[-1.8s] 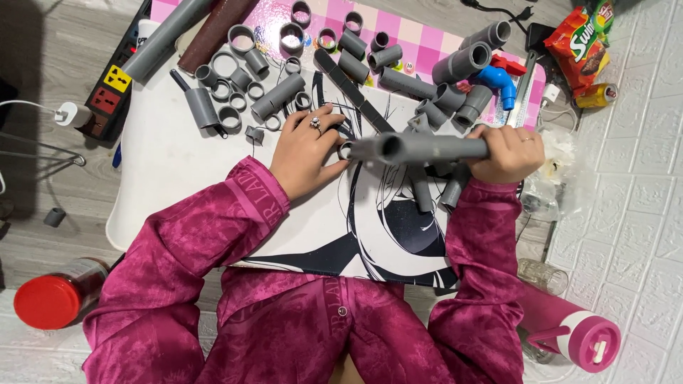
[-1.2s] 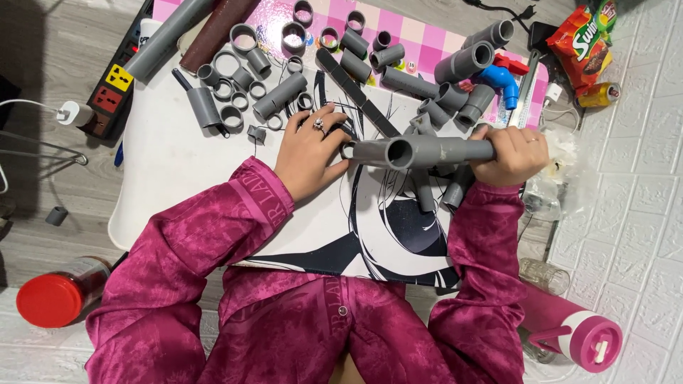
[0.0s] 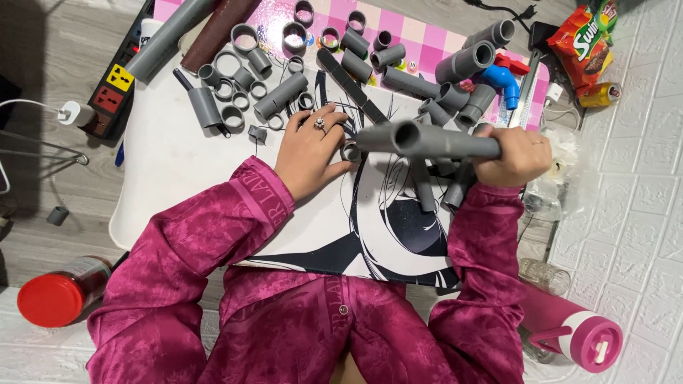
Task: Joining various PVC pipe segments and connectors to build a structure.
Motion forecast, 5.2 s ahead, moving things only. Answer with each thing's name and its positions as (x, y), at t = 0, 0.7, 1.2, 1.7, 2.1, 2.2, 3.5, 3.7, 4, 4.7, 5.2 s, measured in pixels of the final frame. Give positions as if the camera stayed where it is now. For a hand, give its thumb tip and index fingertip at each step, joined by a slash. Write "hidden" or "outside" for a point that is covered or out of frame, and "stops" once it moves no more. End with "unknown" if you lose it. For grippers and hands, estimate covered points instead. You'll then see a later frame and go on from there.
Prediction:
gray T-shaped PVC pipe assembly: (432, 142) (432, 152) (422, 154) (433, 156) (440, 159) (437, 155) (438, 147) (429, 143) (421, 144) (421, 148) (436, 156)
left hand: (350, 165)/(339, 143) (350, 161)/(346, 140) (351, 157)/(348, 139) (353, 160)/(351, 143) (350, 153)/(353, 135) (352, 154)/(353, 134) (347, 160)/(356, 127) stops

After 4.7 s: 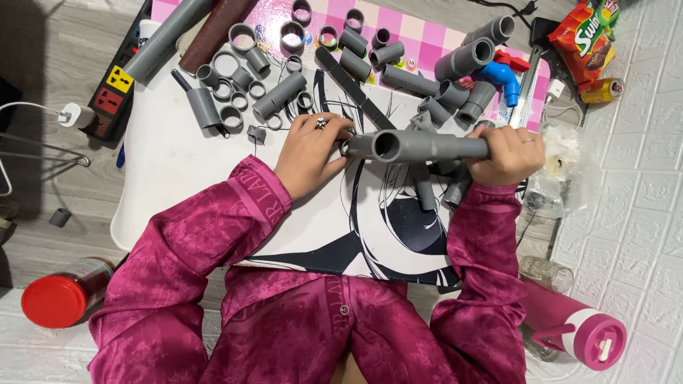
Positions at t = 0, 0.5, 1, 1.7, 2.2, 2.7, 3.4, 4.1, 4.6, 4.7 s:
gray T-shaped PVC pipe assembly: (422, 147) (437, 156) (423, 143) (435, 149) (416, 147) (416, 142) (426, 152) (417, 149) (441, 157) (428, 154)

